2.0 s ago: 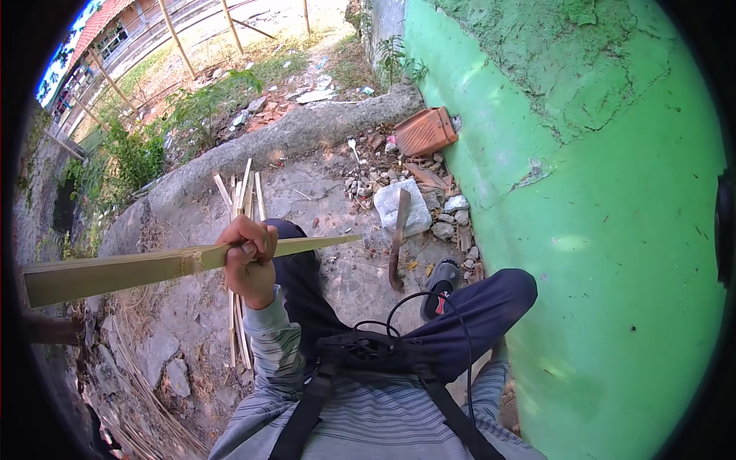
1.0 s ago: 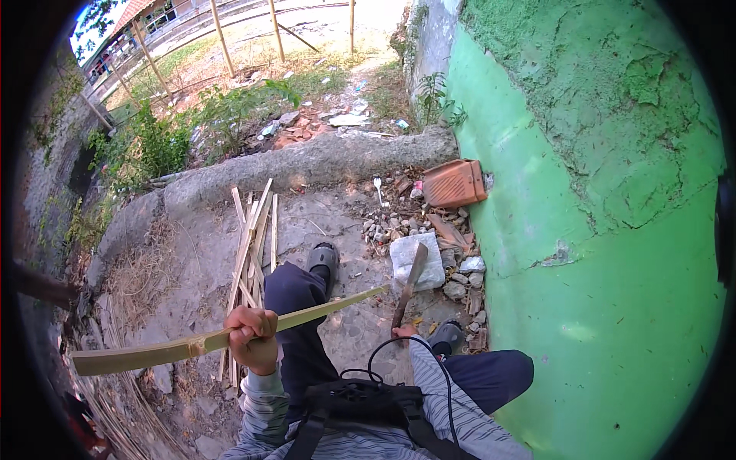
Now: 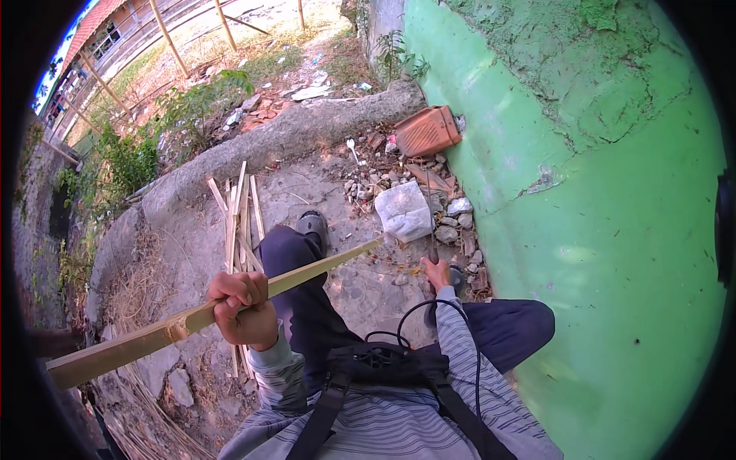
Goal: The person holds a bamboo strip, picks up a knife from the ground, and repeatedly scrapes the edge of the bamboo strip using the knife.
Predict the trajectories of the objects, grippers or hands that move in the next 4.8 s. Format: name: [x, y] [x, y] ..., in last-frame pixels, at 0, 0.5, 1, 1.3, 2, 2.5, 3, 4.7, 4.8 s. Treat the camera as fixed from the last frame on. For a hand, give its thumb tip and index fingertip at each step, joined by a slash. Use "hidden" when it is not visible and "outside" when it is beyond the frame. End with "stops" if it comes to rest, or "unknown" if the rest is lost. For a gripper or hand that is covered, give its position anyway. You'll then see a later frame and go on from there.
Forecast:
long bamboo strip: [201, 316] [206, 240] [214, 264] [209, 294] [222, 329] [219, 320] [239, 330] [247, 354] [248, 353]
long knife with dark handle: [432, 228] [409, 245] [370, 225] [359, 229] [357, 230] [356, 228] [352, 232] [356, 224] [360, 222]
left hand: [228, 297]/[239, 303] [242, 222]/[253, 232] [251, 244]/[260, 251] [242, 272]/[255, 279] [257, 306]/[265, 309] [257, 282]/[248, 304] [279, 290]/[268, 315] [291, 316]/[276, 333] [291, 315]/[276, 332]
right hand: [421, 260]/[426, 270] [392, 271]/[396, 276] [371, 281]/[381, 287] [372, 284]/[380, 288] [371, 287]/[378, 289] [371, 284]/[377, 286] [369, 286]/[377, 287] [367, 280]/[376, 284] [368, 279]/[377, 283]

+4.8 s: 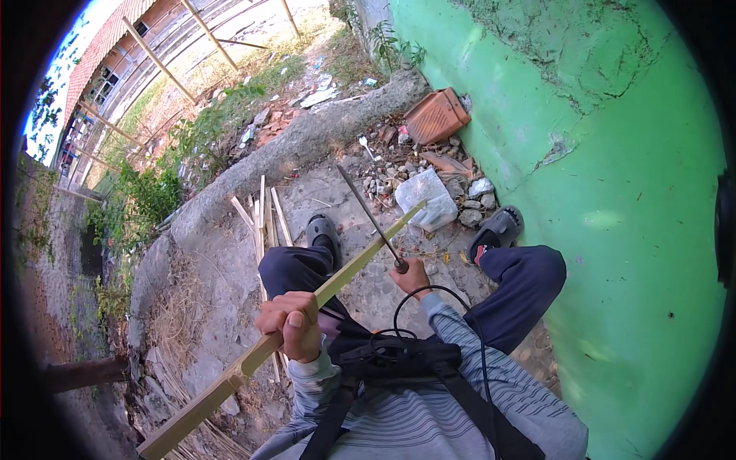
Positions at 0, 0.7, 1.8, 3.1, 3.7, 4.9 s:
long bamboo strip: [260, 352] [259, 356] [255, 359] [249, 341] [257, 352] [282, 328]
long knife with dark handle: [369, 217] [366, 223] [389, 207] [401, 195] [361, 187] [379, 191]
left hand: [294, 314]/[287, 332] [295, 320]/[285, 334] [260, 338]/[284, 338] [263, 326]/[281, 314] [277, 341]/[288, 330] [340, 266]/[341, 289]
right hand: [390, 271]/[399, 274] [391, 270]/[400, 273] [401, 256]/[409, 257] [394, 245]/[396, 236] [379, 244]/[387, 235] [394, 250]/[401, 235]

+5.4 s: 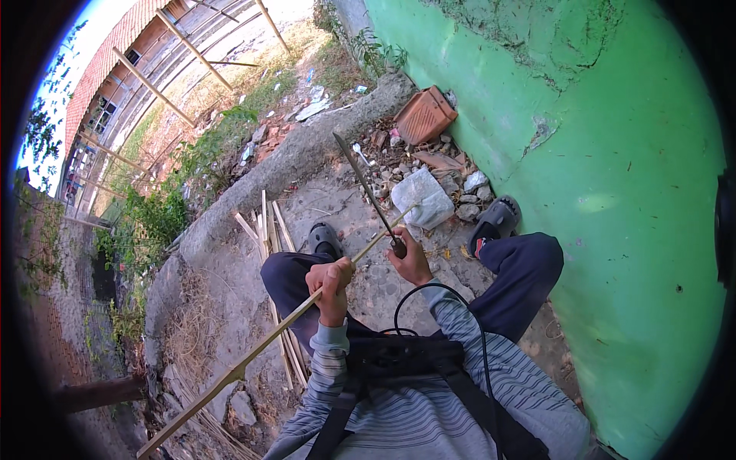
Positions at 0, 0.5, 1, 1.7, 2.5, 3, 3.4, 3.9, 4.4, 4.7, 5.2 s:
long knife with dark handle: [369, 193] [352, 210] [359, 209] [361, 207] [367, 205] [366, 204] [365, 204] [363, 205] [364, 205] [360, 212] [359, 214]
left hand: [331, 267]/[336, 289] [335, 269]/[336, 287] [336, 272]/[337, 290] [335, 271]/[337, 289] [336, 271]/[337, 289] [336, 270]/[337, 289] [332, 272]/[337, 290] [332, 271]/[336, 289] [332, 271]/[336, 289] [327, 275]/[337, 292] [315, 272]/[328, 291]
right hand: [389, 251]/[394, 237] [377, 262]/[388, 263] [380, 262]/[389, 262] [382, 260]/[391, 261] [384, 259]/[392, 259] [385, 259]/[392, 258] [384, 260]/[392, 259] [384, 260]/[393, 260] stops

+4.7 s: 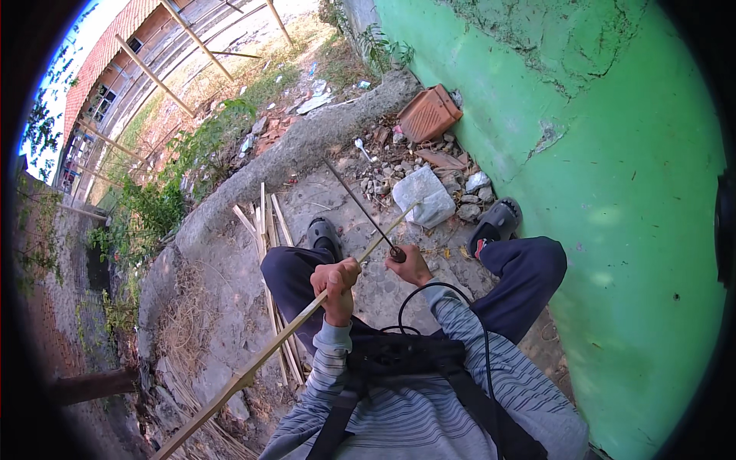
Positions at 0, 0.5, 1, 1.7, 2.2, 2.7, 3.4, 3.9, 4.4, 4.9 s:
long bamboo strip: [289, 330] [279, 325] [285, 329] [283, 326] [283, 326] [276, 322] [269, 323] [269, 321] [268, 314] [276, 318]
long knife with dark handle: [362, 208] [361, 210] [365, 214] [347, 215] [354, 214] [360, 208] [342, 221] [365, 212] [372, 211] [396, 211]
left hand: [333, 273]/[341, 290] [320, 269]/[331, 289] [326, 272]/[335, 291] [322, 269]/[332, 289] [320, 276]/[328, 294] [312, 274]/[321, 293] [302, 274]/[315, 295] [304, 275]/[315, 294] [302, 269]/[309, 294] [316, 272]/[320, 292]
right hand: [386, 260]/[395, 261] [385, 263]/[396, 263] [378, 269]/[386, 273] [379, 254]/[387, 267] [382, 251]/[386, 270] [384, 248]/[390, 271] [376, 257]/[385, 271] [387, 248]/[394, 270] [392, 246]/[400, 265] [406, 237]/[410, 259]

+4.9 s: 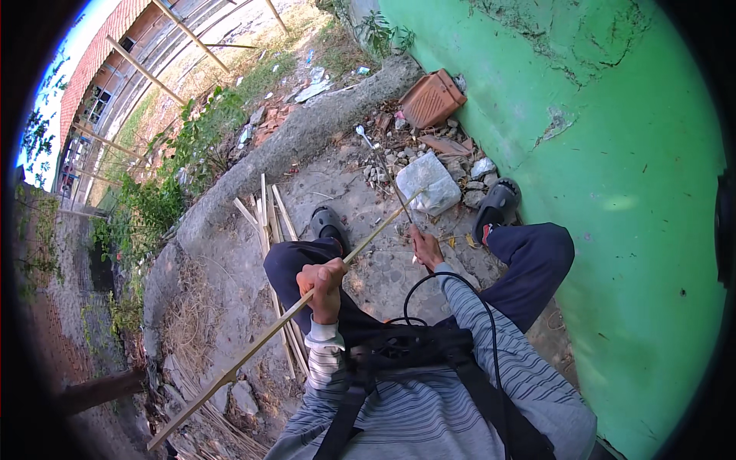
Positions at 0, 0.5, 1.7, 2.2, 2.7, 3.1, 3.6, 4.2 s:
long knife with dark handle: [400, 200] [362, 205] [344, 223] [357, 213] [368, 209] [358, 213] [351, 216] [366, 212]
right hand: [411, 227]/[416, 249] [391, 240]/[398, 259] [383, 253]/[393, 268] [387, 250]/[396, 265] [394, 244]/[400, 261] [390, 246]/[398, 259] [386, 249]/[396, 257] [393, 245]/[402, 257]

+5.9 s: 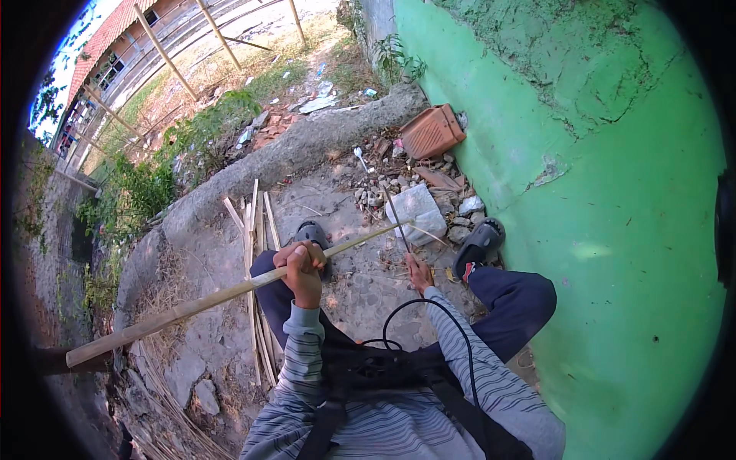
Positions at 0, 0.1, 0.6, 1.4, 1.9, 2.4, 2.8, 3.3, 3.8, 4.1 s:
long bamboo strip: [244, 287] [249, 285] [248, 291] [248, 293] [242, 284] [248, 298] [251, 304] [254, 305] [257, 312] [256, 315]
long knife with dark handle: [398, 223] [416, 231] [416, 237] [420, 245] [369, 217] [368, 220] [367, 221] [372, 220] [375, 214] [356, 219]
left hand: [304, 247]/[305, 268] [308, 246]/[307, 267] [310, 246]/[310, 268] [307, 250]/[307, 271] [274, 238]/[298, 258] [278, 253]/[295, 275] [278, 257]/[296, 279] [279, 258]/[297, 281] [288, 260]/[305, 285] [292, 261]/[306, 286]
right hand: [413, 255]/[416, 273] [423, 256]/[427, 275] [424, 262]/[424, 282] [425, 268]/[423, 287] [379, 261]/[387, 269] [378, 266]/[384, 270] [381, 266]/[387, 270] [385, 263]/[391, 267] [387, 260]/[392, 266] [378, 260]/[386, 265]

